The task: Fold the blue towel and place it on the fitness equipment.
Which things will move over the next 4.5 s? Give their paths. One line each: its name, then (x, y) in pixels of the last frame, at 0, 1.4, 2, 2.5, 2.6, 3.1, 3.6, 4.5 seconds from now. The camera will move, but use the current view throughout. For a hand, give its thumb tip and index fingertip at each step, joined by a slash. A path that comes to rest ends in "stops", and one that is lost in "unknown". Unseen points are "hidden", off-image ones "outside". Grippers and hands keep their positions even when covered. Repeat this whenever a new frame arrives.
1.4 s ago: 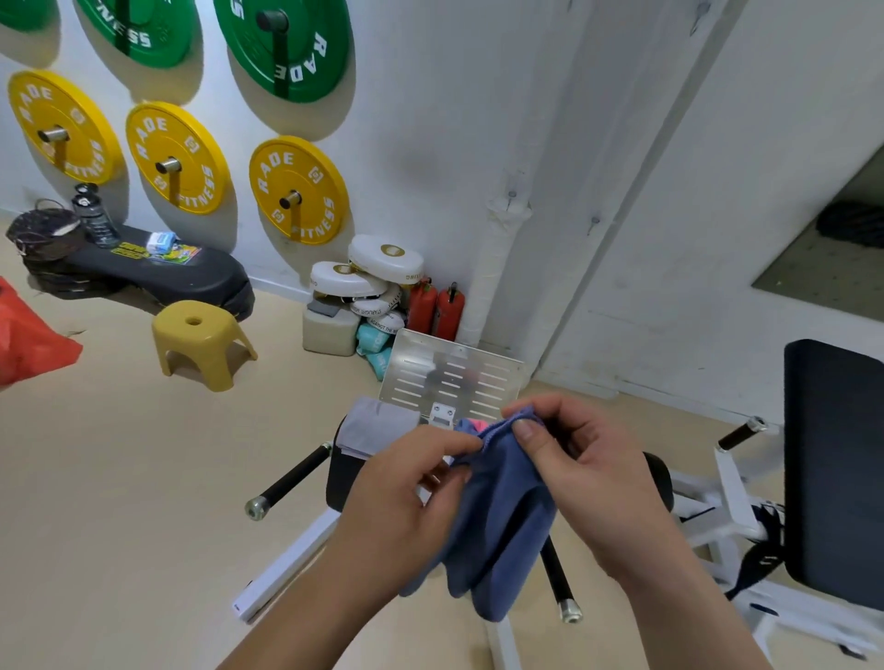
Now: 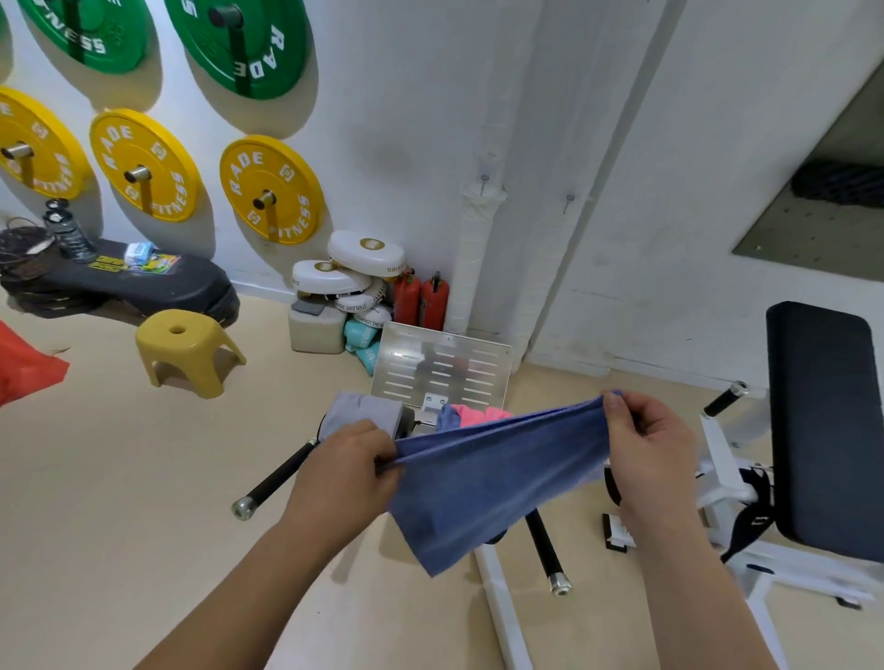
blue towel: (483, 477) (491, 481) (480, 479) (462, 492) (457, 495) (467, 512) (437, 514) (435, 479)
left hand: (396, 459)/(392, 469) (364, 463)/(360, 474) (357, 474)/(349, 440) (336, 448)/(355, 440) (334, 449)/(353, 440) (358, 462)/(359, 460) (432, 489)/(438, 465) (390, 433)/(414, 423)
right hand: (614, 395)/(603, 394) (616, 411)/(608, 411) (615, 425)/(609, 420) (606, 441)/(598, 438) (600, 447)/(585, 443) (588, 444)/(581, 458) (453, 487)/(451, 486) (477, 470)/(462, 449)

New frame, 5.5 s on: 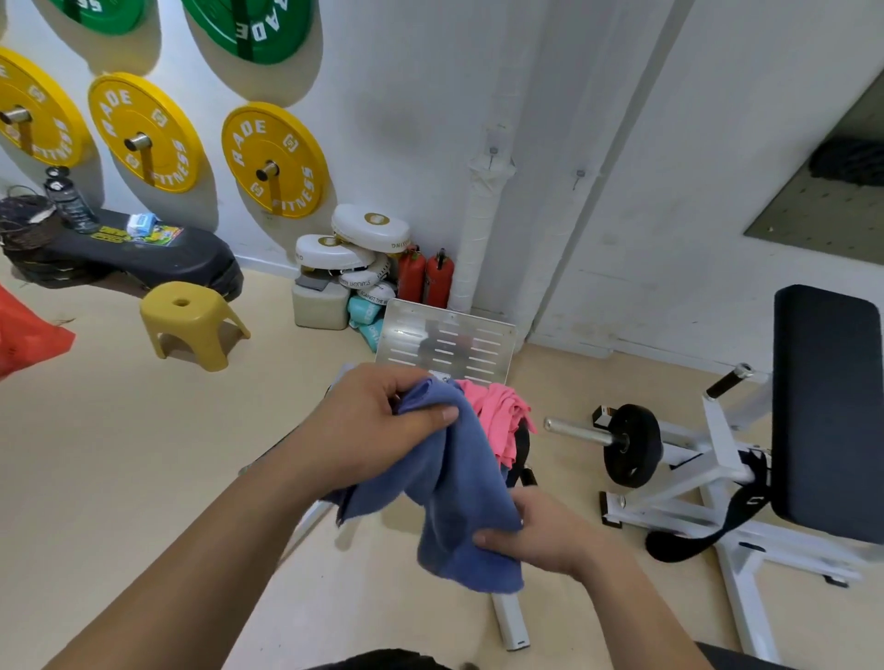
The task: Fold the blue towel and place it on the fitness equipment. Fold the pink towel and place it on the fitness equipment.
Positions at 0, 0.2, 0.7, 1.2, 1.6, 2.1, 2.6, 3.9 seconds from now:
blue towel: (449, 477) (432, 472) (506, 493) (566, 472) (484, 360) (424, 319) (385, 352) (366, 377)
left hand: (446, 406)/(433, 421) (404, 383)/(396, 404) (483, 444)/(481, 471) (557, 431)/(560, 449) (487, 374)/(516, 361) (390, 329)/(402, 320) (367, 332)/(365, 341) (349, 391)/(361, 360)
right hand: (480, 537)/(488, 533) (498, 531)/(494, 526) (531, 454)/(519, 476) (562, 443)/(567, 459) (488, 363)/(487, 367) (450, 306)/(436, 304) (414, 321)/(409, 336) (366, 398)/(395, 365)

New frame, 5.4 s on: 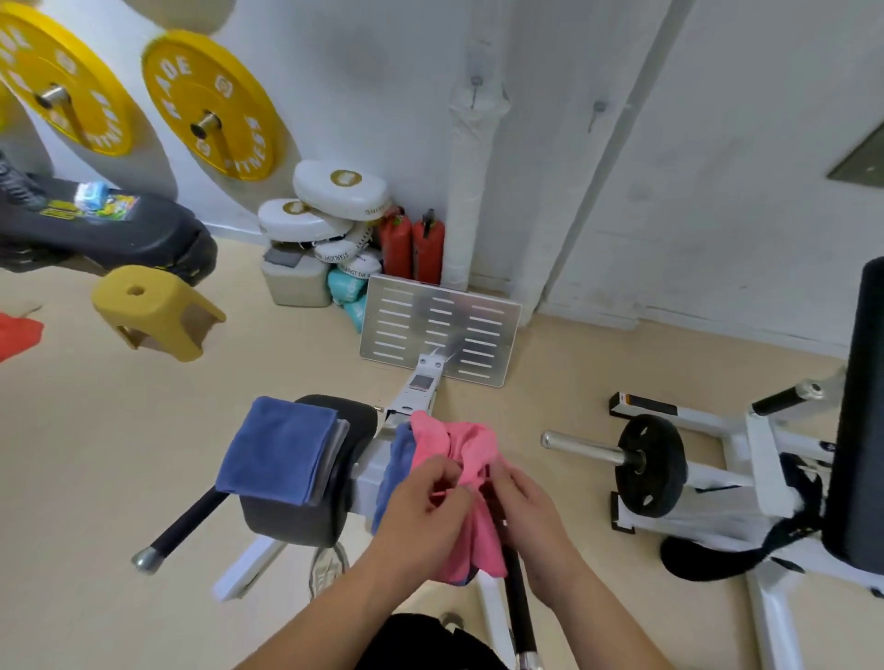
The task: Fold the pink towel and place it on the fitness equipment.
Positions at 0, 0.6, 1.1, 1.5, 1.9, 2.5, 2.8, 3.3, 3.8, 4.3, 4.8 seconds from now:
pink towel: (463, 490) outside outside (686, 630) (730, 633) (691, 666) outside outside (647, 633) outside outside
left hand: (467, 493)/(467, 500) (580, 524)/(647, 478) (663, 634)/(582, 582) (548, 569)/(521, 533) (632, 566)/(598, 550) (603, 567)/(577, 564) (568, 498)/(591, 514) (589, 544)/(599, 555) (488, 470)/(505, 480) (479, 468)/(483, 489) (586, 557)/(613, 543)
right hand: (491, 463)/(469, 477) (630, 567)/(614, 563) (783, 543)/(763, 511) outside/(875, 517) (743, 526)/(746, 505) (679, 530)/(676, 541) (677, 527)/(667, 499) (627, 576)/(632, 564) (675, 571)/(695, 591) (706, 522)/(684, 528) (613, 556)/(607, 560)

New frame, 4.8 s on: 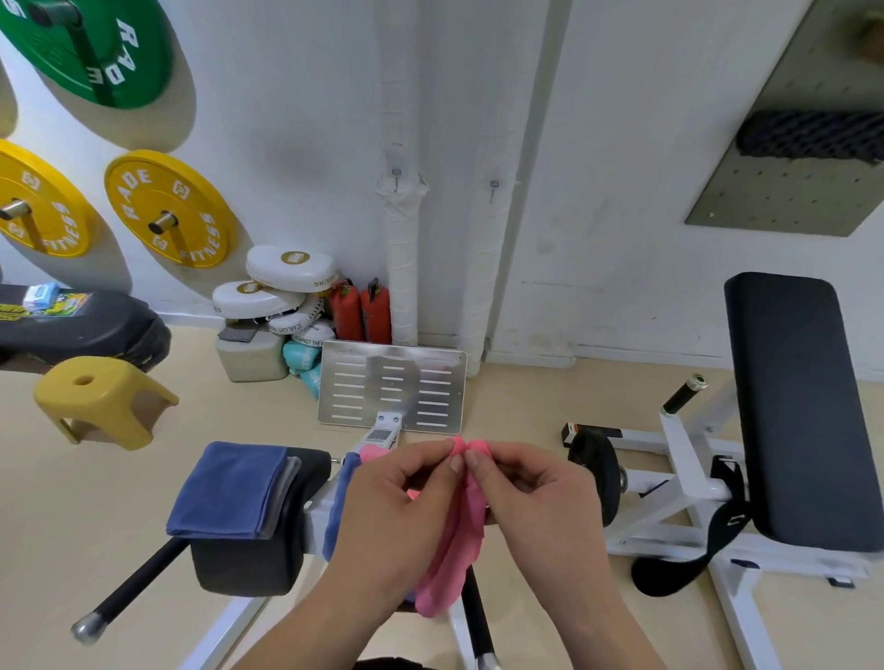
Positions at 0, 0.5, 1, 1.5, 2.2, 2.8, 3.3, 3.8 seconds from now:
pink towel: (456, 532) (446, 540) (457, 498) (424, 473) (459, 468) (400, 423) (262, 464) (86, 483)
left hand: (454, 457)/(470, 441) (455, 457)/(468, 448) (415, 389)/(433, 381) (354, 397)/(368, 391) (328, 386)/(342, 380) (256, 403)/(274, 393) (92, 420)/(130, 425) (13, 430)/(5, 455)
right hand: (474, 454)/(463, 449) (484, 467)/(445, 451) (495, 522)/(515, 507) (539, 482)/(537, 499) (583, 434)/(587, 451) (544, 364)/(542, 356) (401, 375)/(403, 379) (172, 432)/(192, 442)

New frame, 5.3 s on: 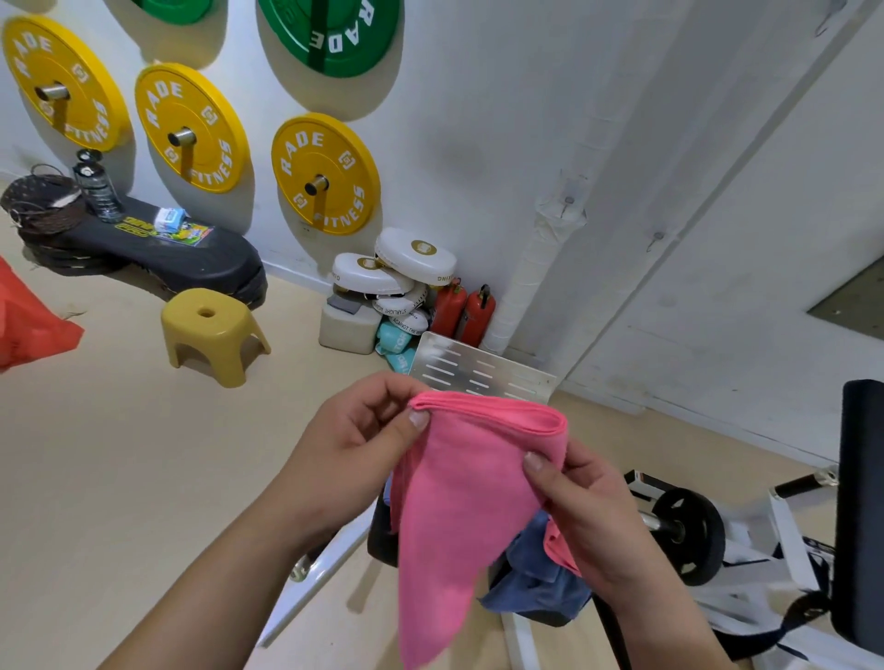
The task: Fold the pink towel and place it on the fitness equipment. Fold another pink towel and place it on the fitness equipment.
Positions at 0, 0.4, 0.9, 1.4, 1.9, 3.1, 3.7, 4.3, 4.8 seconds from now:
pink towel: (467, 490) (503, 522) (457, 492) (469, 540) (535, 568) (479, 478) (442, 463) (441, 457) (437, 464)
pink towel: (559, 546) (559, 546) (559, 546) (559, 546) (559, 546) (559, 546) (559, 546) (559, 546) (562, 522)
left hand: (417, 414)/(436, 409) (473, 507)/(492, 388) (440, 389)/(462, 384) (402, 448)/(404, 460) (543, 515)/(554, 510) (477, 429)/(474, 436) (415, 445)/(426, 420) (453, 492)/(455, 461) (558, 511)/(565, 516)
right hand: (522, 464)/(508, 438) (494, 484)/(490, 480) (495, 555)/(495, 556) (556, 517)/(543, 528) (560, 523)/(541, 547) (512, 443)/(499, 454) (465, 458)/(477, 436) (497, 450)/(490, 445) (626, 552)/(618, 547)

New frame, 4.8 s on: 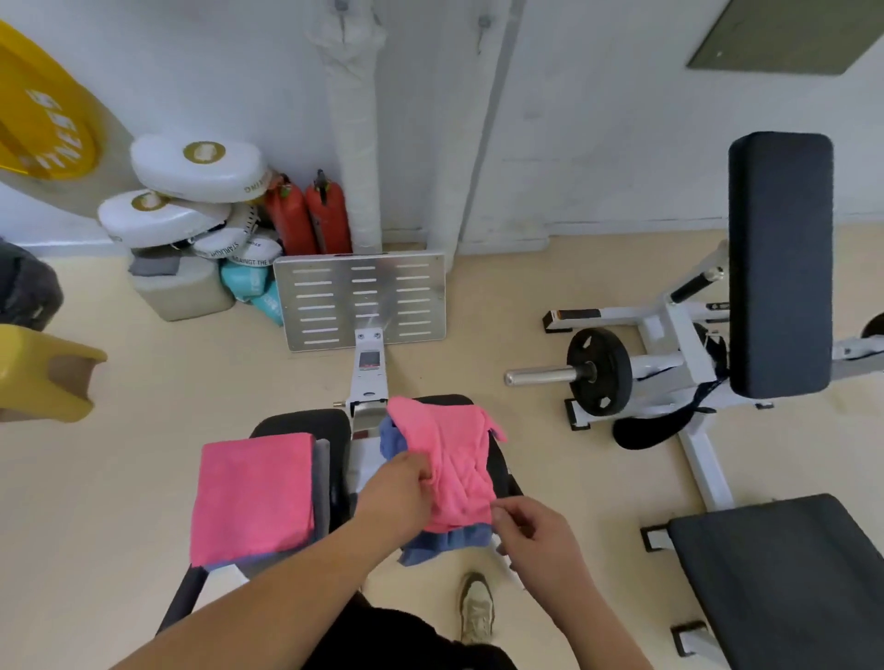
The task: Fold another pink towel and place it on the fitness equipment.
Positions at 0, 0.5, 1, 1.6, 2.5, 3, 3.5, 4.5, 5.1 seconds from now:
pink towel: (450, 463) (484, 464) (525, 515) (505, 530) (620, 525) (640, 544) (588, 502) (613, 547) (609, 584)
left hand: (420, 487)/(427, 494) (502, 442)/(501, 442) (528, 519)/(523, 501) (532, 531)/(534, 541) (576, 586)/(547, 588) (709, 566)/(740, 544) (580, 493)/(604, 492) (693, 549)/(709, 537) (673, 579)/(687, 549)
right hand: (495, 518)/(484, 520) (539, 529)/(526, 507) (564, 512)/(551, 531) (545, 547)/(546, 562) (852, 493)/(842, 497) (715, 546)/(709, 567) (741, 522)/(741, 539) (715, 547)/(718, 548) (683, 579)/(669, 569)

